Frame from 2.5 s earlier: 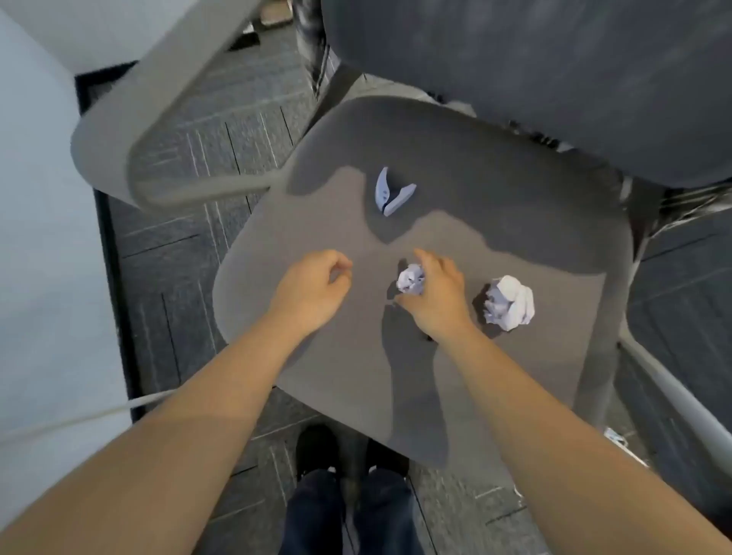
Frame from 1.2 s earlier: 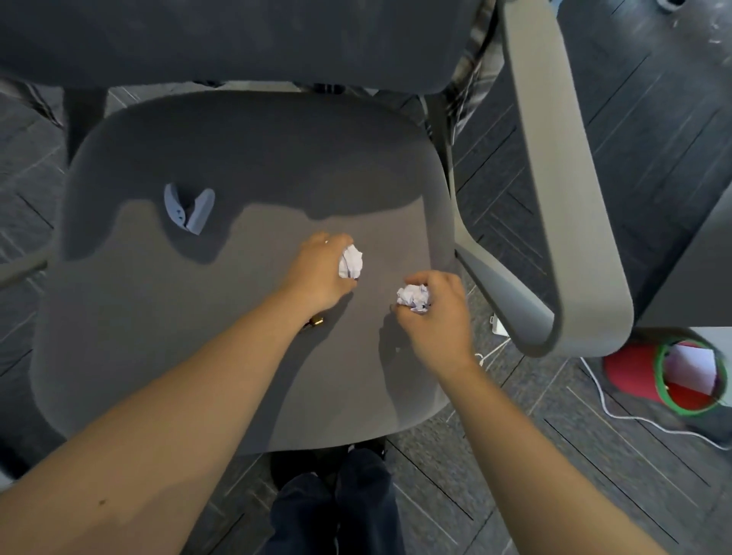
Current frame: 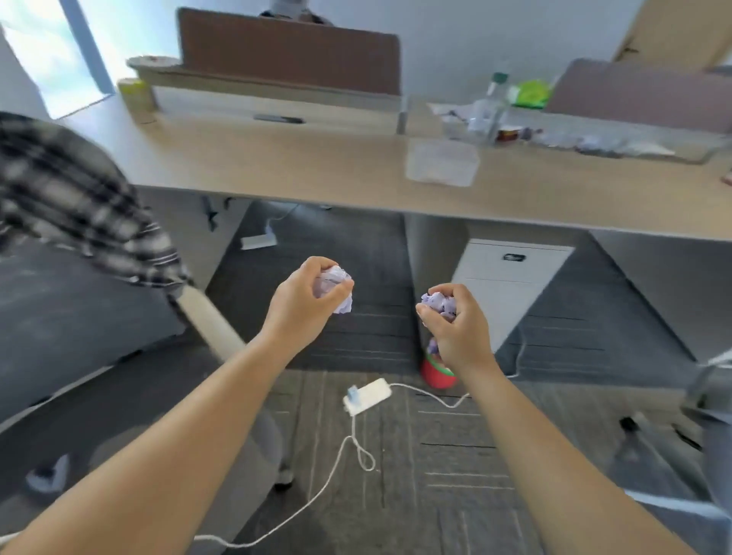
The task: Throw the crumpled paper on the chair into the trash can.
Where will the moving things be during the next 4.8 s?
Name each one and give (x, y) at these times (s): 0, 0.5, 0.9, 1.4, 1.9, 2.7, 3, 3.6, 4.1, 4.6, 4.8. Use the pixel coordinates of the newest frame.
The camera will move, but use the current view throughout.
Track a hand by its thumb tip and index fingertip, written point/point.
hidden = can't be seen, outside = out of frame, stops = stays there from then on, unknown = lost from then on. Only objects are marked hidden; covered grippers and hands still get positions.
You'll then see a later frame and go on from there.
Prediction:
small crumpled paper ball: (438, 304) outside outside outside (641, 285) (511, 327) (482, 316) hidden hidden hidden hidden
large crumpled paper ball: (334, 286) outside outside outside (567, 278) (483, 307) hidden hidden hidden hidden hidden
left hand: (349, 276)/(344, 270) outside outside outside (581, 270)/(559, 267) (476, 309)/(478, 311) (471, 301)/(474, 304) (582, 258)/(588, 258) outside outside outside
right hand: (415, 301)/(424, 296) outside outside outside (629, 281)/(631, 277) (507, 318)/(508, 321) (492, 311)/(490, 325) (622, 270)/(622, 267) outside outside outside

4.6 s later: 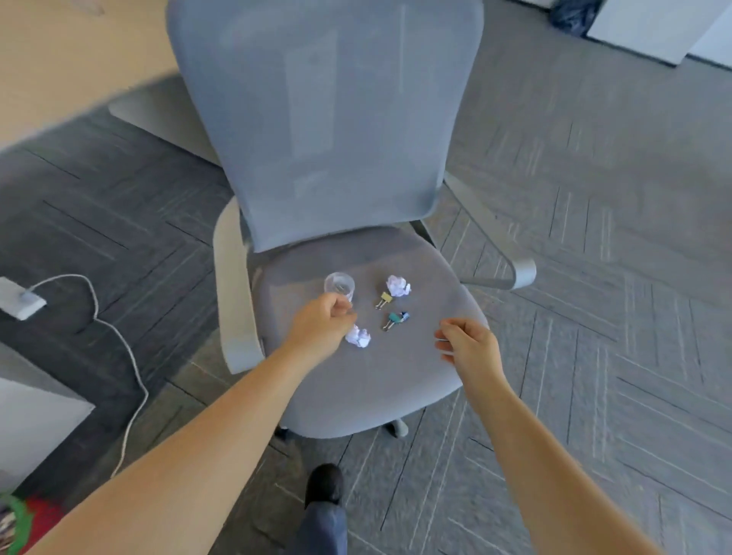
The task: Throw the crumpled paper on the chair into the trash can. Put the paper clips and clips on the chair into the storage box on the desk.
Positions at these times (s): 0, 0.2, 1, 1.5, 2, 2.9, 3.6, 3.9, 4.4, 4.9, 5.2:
crumpled white paper ball: (358, 336) (361, 336) (366, 298) (358, 280) (264, 227) outside outside outside outside hidden hidden
crumpled white paper ball: (398, 286) (398, 286) (398, 286) (398, 279) (322, 200) outside outside outside hidden hidden hidden
left hand: (351, 311)/(351, 305) (365, 322)/(358, 313) (376, 287)/(373, 287) (373, 272)/(372, 269) (288, 212)/(278, 204) outside outside outside outside outside outside
right hand: (442, 323)/(435, 324) (432, 317)/(427, 316) (407, 288)/(410, 281) (394, 280)/(398, 275) (316, 207)/(324, 195) outside outside outside outside outside outside

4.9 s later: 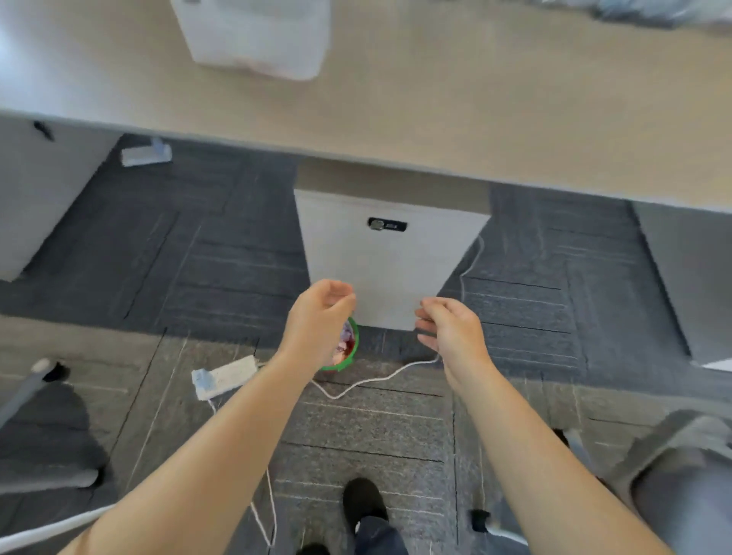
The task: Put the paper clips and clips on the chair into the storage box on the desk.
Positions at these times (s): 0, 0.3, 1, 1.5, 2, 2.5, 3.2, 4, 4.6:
clear tub of paper clips: outside outside outside outside outside outside outside outside (700, 385)
left hand: (350, 292)/(355, 285) (577, 351)/(583, 346) outside outside outside outside outside outside unknown
right hand: (425, 301)/(417, 301) (712, 427)/(722, 436) outside outside outside outside outside outside (665, 453)/(666, 235)

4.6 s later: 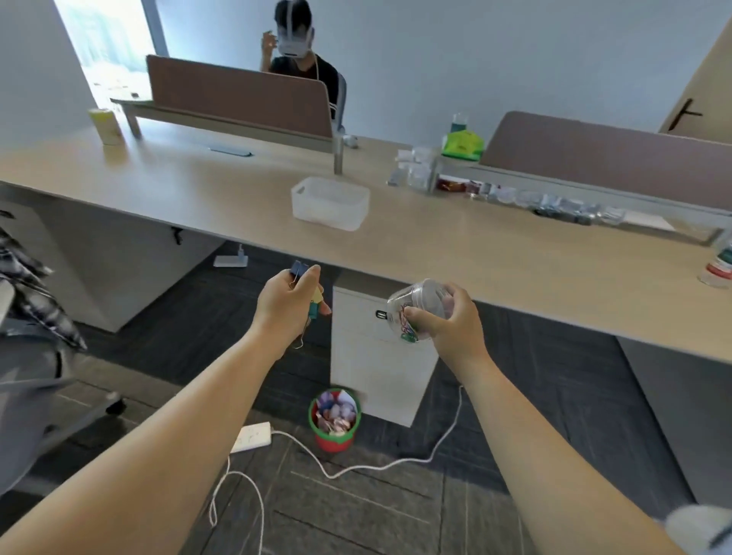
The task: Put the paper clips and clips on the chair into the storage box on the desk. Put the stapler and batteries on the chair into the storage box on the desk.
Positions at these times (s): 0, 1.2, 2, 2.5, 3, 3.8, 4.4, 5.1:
bunch of colored binder clips: (305, 285) (302, 155) (319, 179) (317, 186) (317, 186) hidden hidden hidden
clear tub of paper clips: (419, 309) (352, 170) (346, 199) (345, 193) hidden hidden hidden hidden
left hand: (313, 263)/(321, 286) (308, 158)/(305, 160) (322, 184)/(321, 185) (320, 186)/(324, 182) (278, 144)/(281, 149) outside outside outside
right hand: (397, 310)/(430, 284) (342, 172)/(360, 161) (348, 200)/(351, 193) (340, 188)/(345, 182) (303, 153)/(303, 154) outside outside outside

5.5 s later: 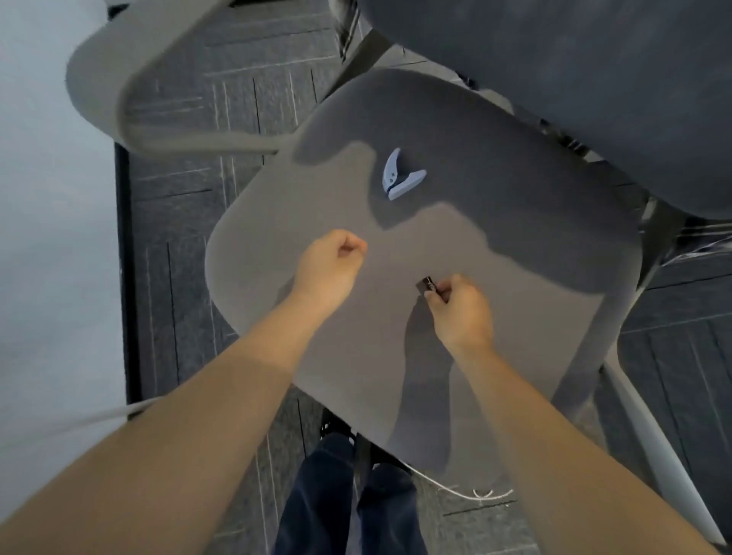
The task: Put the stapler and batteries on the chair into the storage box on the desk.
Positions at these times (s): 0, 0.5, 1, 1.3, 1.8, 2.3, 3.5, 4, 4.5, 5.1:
small lavender stapler: (399, 178) (400, 175) (438, 122) outside hidden hidden hidden hidden hidden hidden
black and gold battery: (431, 286) (464, 228) (533, 142) outside hidden hidden hidden hidden hidden hidden
left hand: (354, 250)/(363, 248) (409, 189)/(401, 163) (447, 136)/(436, 137) outside unknown
right hand: (432, 287)/(438, 288) (460, 228)/(459, 229) (526, 143)/(539, 143) outside unknown

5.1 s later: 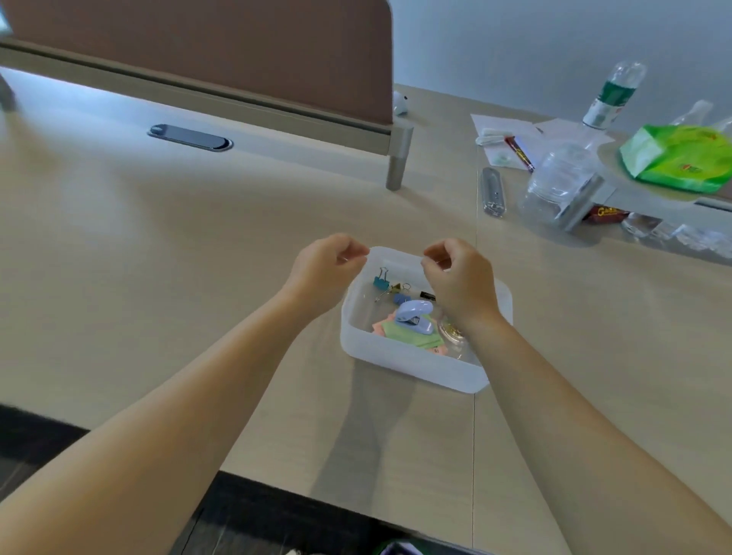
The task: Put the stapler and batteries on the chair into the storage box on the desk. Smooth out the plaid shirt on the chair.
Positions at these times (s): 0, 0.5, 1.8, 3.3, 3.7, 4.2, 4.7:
left hand: (359, 252)/(364, 249) outside unknown
right hand: (428, 254)/(424, 249) (42, 462)/(19, 505) unknown

